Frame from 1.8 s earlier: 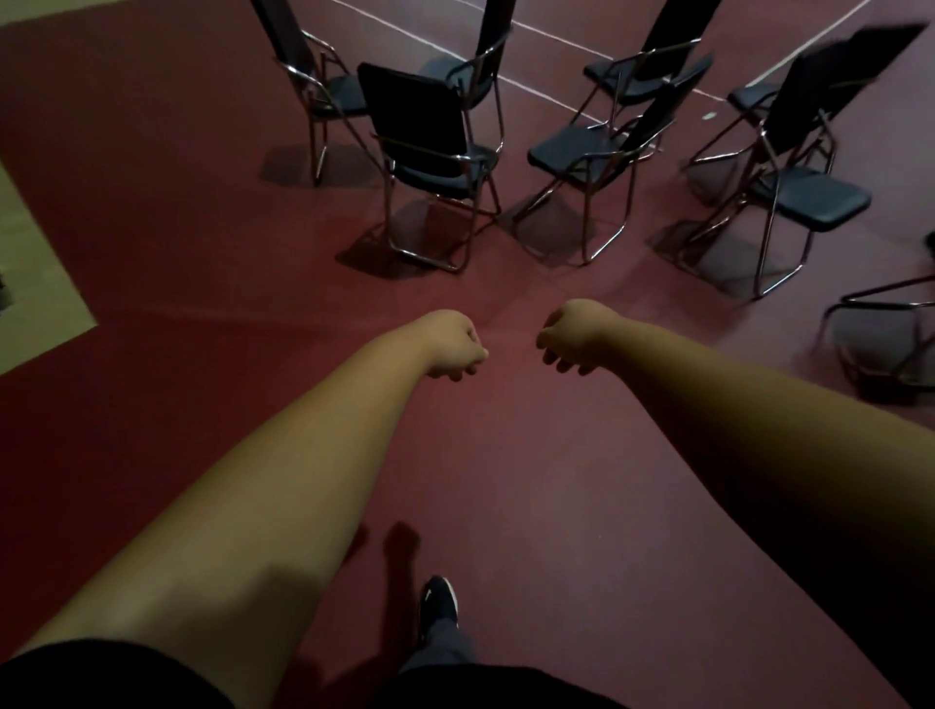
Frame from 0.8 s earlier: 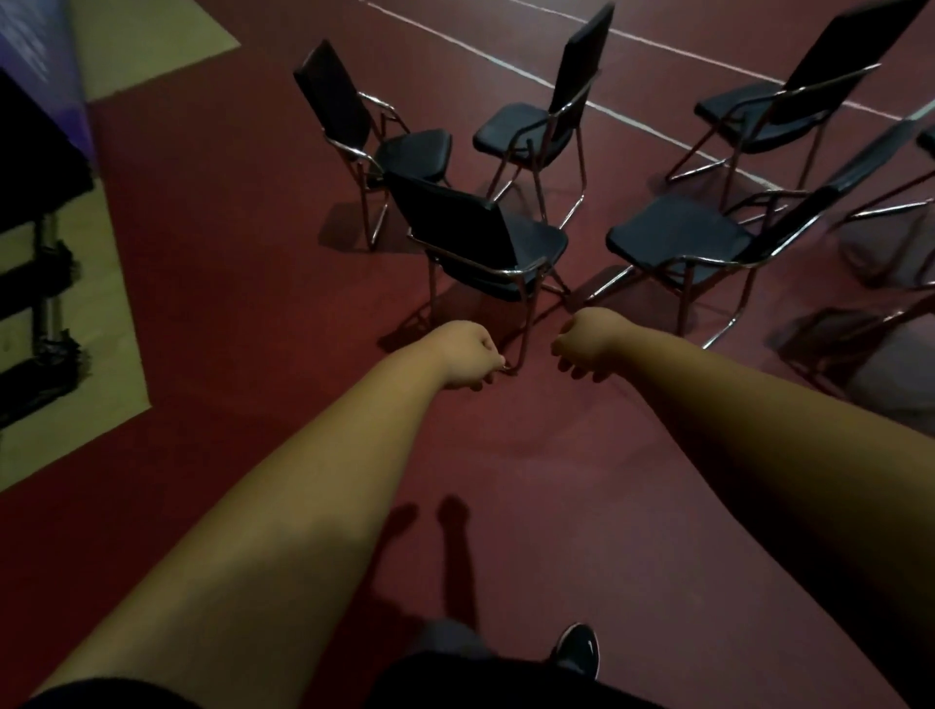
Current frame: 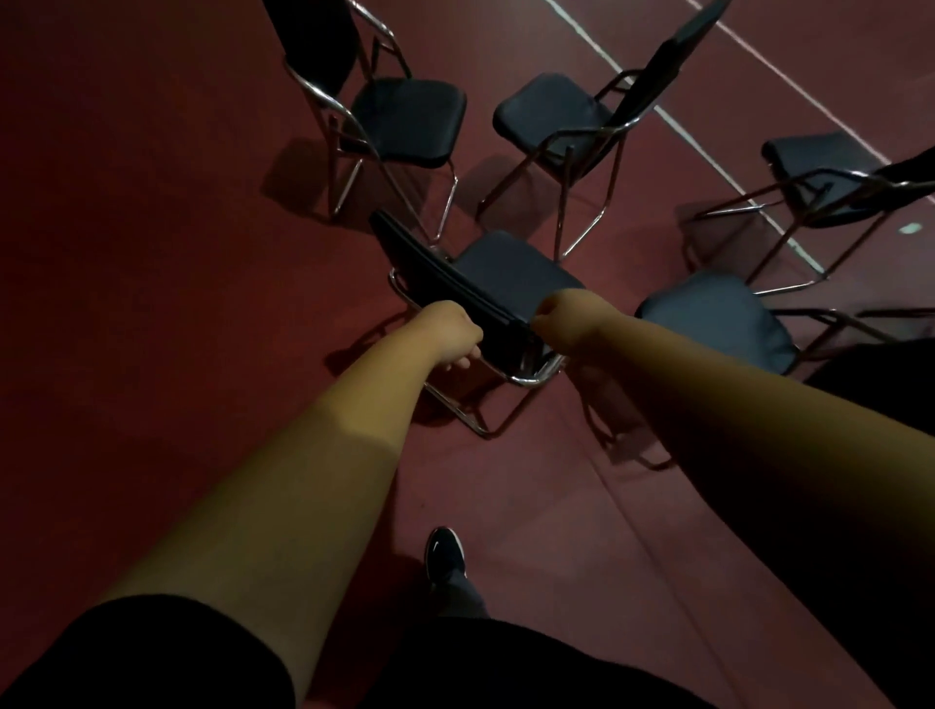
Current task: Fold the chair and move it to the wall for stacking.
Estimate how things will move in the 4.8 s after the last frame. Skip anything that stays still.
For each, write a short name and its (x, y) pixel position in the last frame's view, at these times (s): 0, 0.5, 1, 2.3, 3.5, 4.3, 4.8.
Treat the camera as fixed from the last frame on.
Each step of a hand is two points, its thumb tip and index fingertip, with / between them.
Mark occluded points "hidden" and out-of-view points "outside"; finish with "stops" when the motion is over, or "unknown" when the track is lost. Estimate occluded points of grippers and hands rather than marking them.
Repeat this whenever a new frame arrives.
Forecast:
black folding chair with chrome frame: (485, 304) (481, 303) (495, 305) (520, 291) (548, 252) (478, 327) (432, 374)
left hand: (471, 333)/(476, 345) (447, 300)/(460, 302) (503, 249)/(510, 235) (529, 287)/(520, 286) (567, 177)/(570, 191) (433, 265)/(439, 298) (382, 305)/(402, 344)
right hand: (538, 323)/(541, 334) (473, 313)/(486, 304) (473, 186)/(484, 220) (504, 165)/(503, 169) (544, 104)/(548, 133) (466, 240)/(464, 262) (478, 292)/(480, 289)

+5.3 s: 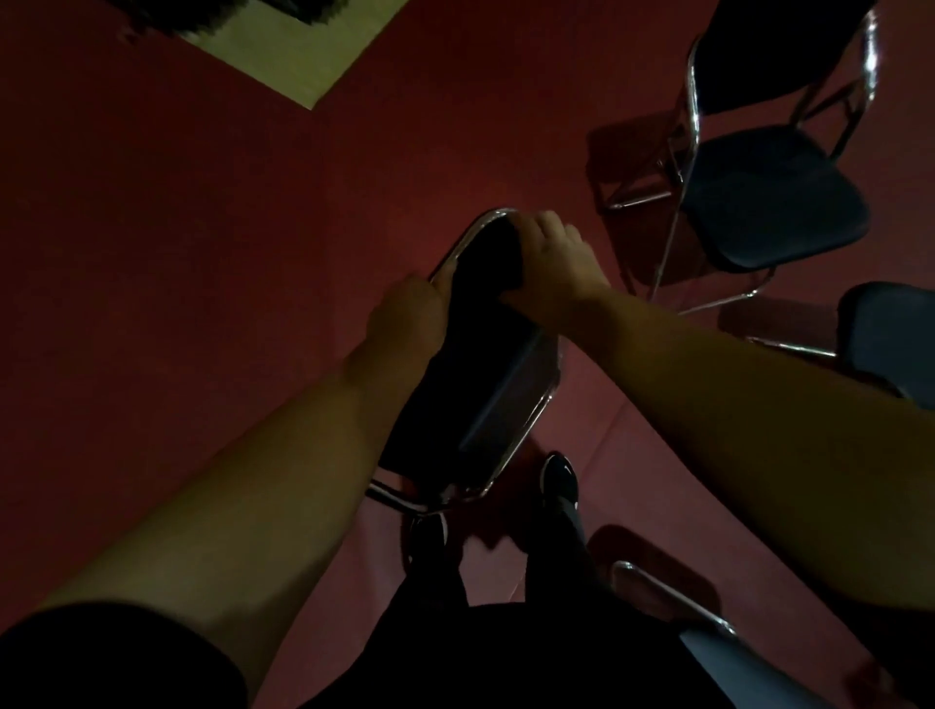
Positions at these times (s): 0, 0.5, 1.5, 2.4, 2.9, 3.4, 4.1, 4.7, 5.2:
black folding chair with chrome frame: (475, 365) (536, 342) (235, 401) outside outside outside outside outside outside
left hand: (443, 260)/(434, 307) (535, 249)/(494, 281) (206, 436)/(178, 391) outside outside outside outside outside outside
right hand: (501, 294)/(515, 223) (548, 317)/(531, 263) (214, 371)/(188, 335) outside outside outside outside outside outside

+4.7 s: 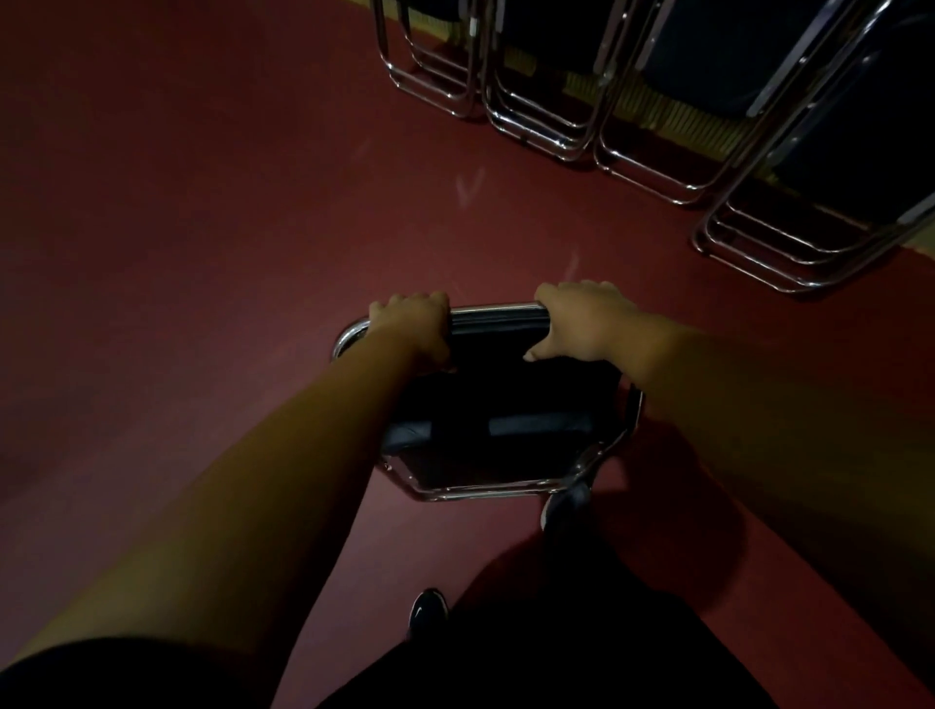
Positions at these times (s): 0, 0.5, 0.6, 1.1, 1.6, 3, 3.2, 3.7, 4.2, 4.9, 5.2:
black folding chair with chrome frame: (494, 398) (545, 317) (564, 290) (610, 238) (599, 231) (708, 92) (710, 92) (705, 96) (702, 77) (696, 103) (696, 103)
left hand: (453, 370)/(436, 319) (580, 205)/(569, 161) (603, 168)/(595, 126) (633, 68)/(628, 24) (625, 34)/(617, 14) outside outside outside outside outside outside
right hand: (520, 360)/(542, 313) (646, 212)/(661, 186) (668, 177)/(687, 151) (685, 86)/(719, 66) (684, 49)/(710, 38) outside outside outside outside outside outside

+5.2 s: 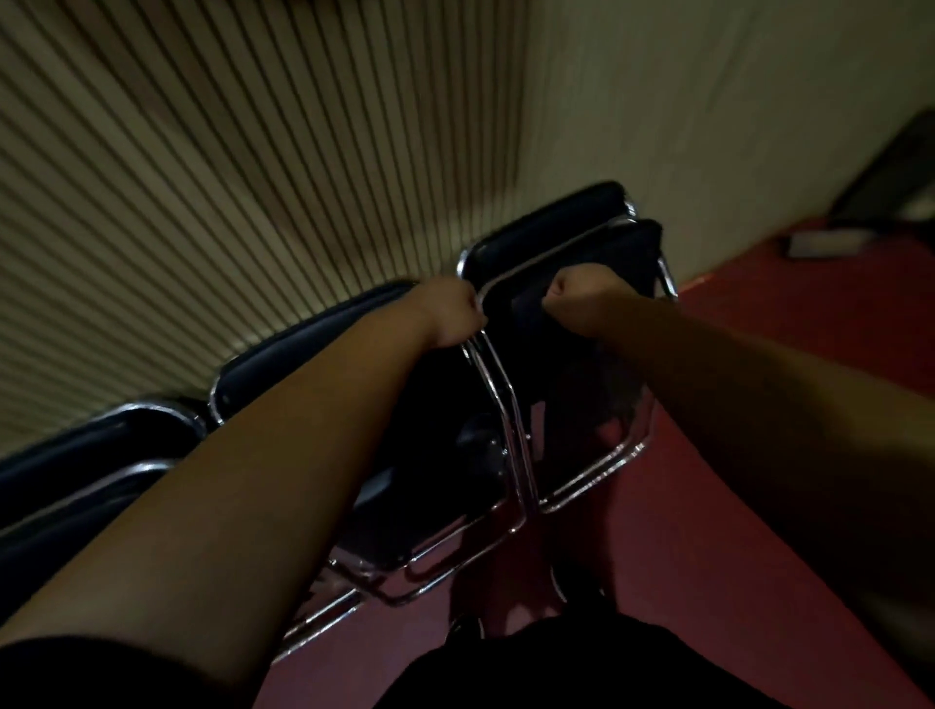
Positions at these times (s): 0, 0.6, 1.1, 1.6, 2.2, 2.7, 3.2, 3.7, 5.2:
left hand: (483, 318)/(473, 326) outside unknown
right hand: (551, 303)/(559, 314) outside unknown

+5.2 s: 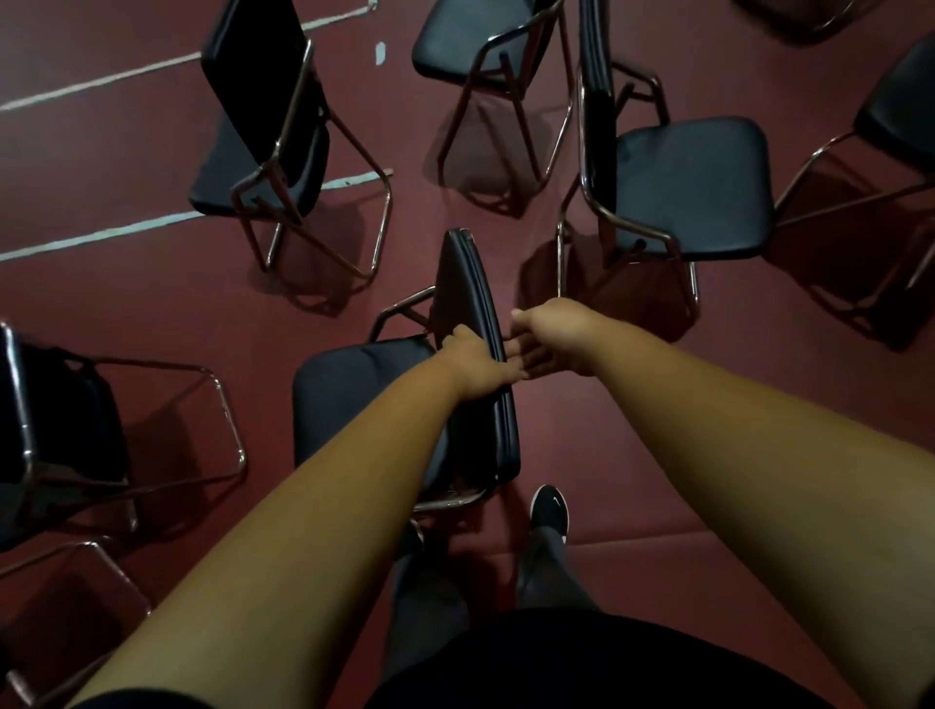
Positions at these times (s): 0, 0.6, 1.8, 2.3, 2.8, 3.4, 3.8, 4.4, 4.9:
black folding chair with chrome frame: (424, 387) (391, 398) (387, 401) (366, 398) (420, 390) (538, 366) (556, 369) (570, 357) (597, 395)
left hand: (534, 370)/(467, 337) (352, 348)/(333, 356) (288, 330)/(319, 361) (277, 342)/(299, 359) (397, 301)/(398, 320) (471, 346)/(449, 319) (504, 390)/(508, 330) (534, 262)/(542, 236) (591, 271)/(656, 230)
right hand: (516, 317)/(506, 341) (438, 357)/(428, 366) (394, 355)/(416, 371) (300, 347)/(336, 375) (417, 311)/(418, 356) (609, 257)/(623, 307) (610, 261)/(634, 310) (588, 242)/(635, 283) (606, 294)/(658, 292)

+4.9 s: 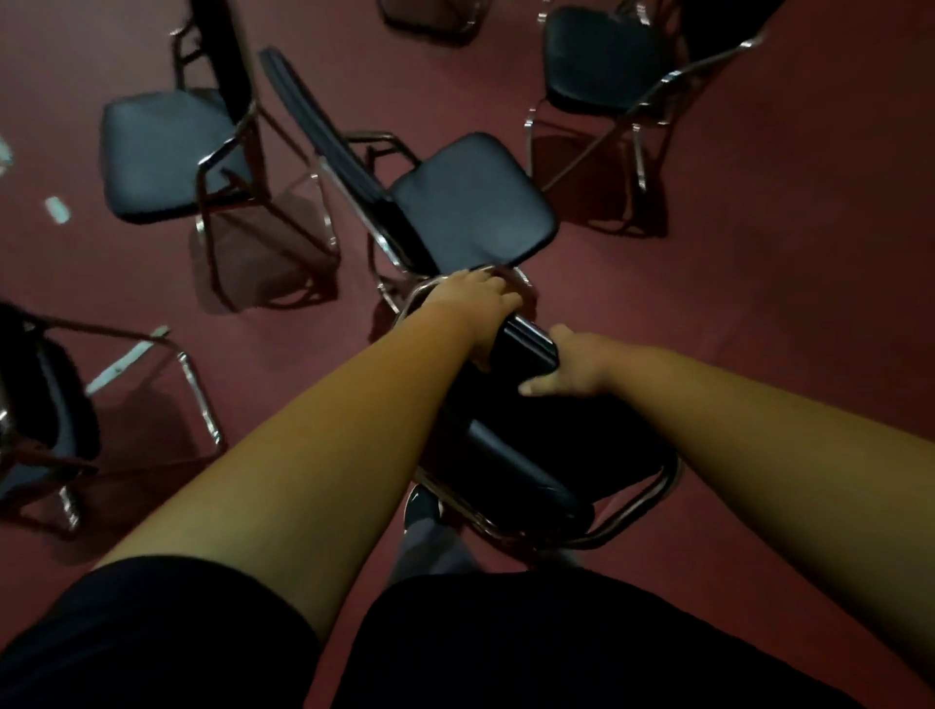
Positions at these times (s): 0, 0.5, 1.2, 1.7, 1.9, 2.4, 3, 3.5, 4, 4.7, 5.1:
black folding chair with chrome frame: (533, 431) (569, 444) (931, 604) outside outside outside outside outside outside outside outside
left hand: (490, 370)/(516, 299) (564, 399)/(580, 353) outside outside outside outside outside outside outside outside outside
right hand: (520, 386)/(550, 347) (614, 455)/(653, 420) outside outside outside outside outside outside outside outside outside

